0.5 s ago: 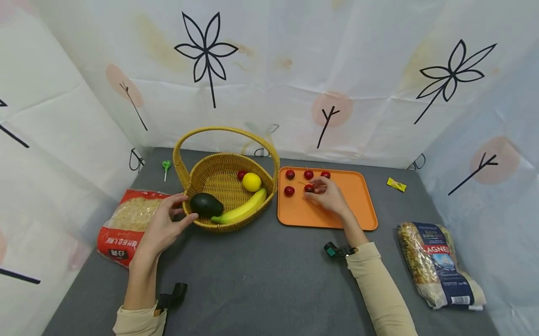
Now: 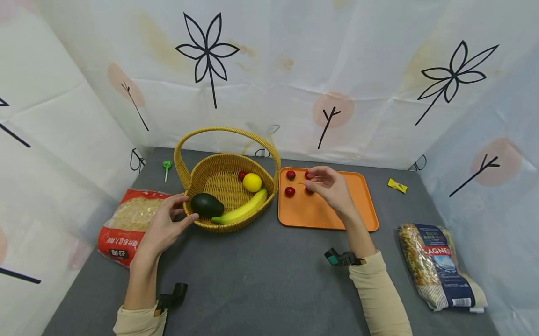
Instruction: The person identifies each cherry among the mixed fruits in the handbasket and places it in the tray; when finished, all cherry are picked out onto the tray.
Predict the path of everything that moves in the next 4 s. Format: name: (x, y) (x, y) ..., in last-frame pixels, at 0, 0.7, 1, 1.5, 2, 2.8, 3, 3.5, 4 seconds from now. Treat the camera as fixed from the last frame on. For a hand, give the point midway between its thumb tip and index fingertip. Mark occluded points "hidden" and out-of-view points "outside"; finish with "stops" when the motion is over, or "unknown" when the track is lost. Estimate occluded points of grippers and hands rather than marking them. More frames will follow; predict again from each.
red cherry: (242, 175) hidden hidden hidden hidden (225, 176) (225, 173) (250, 183) (309, 180)
right hand: (307, 179) (239, 186) (226, 174) (219, 166) (219, 171) (218, 175) (218, 174) (245, 185) (304, 183)

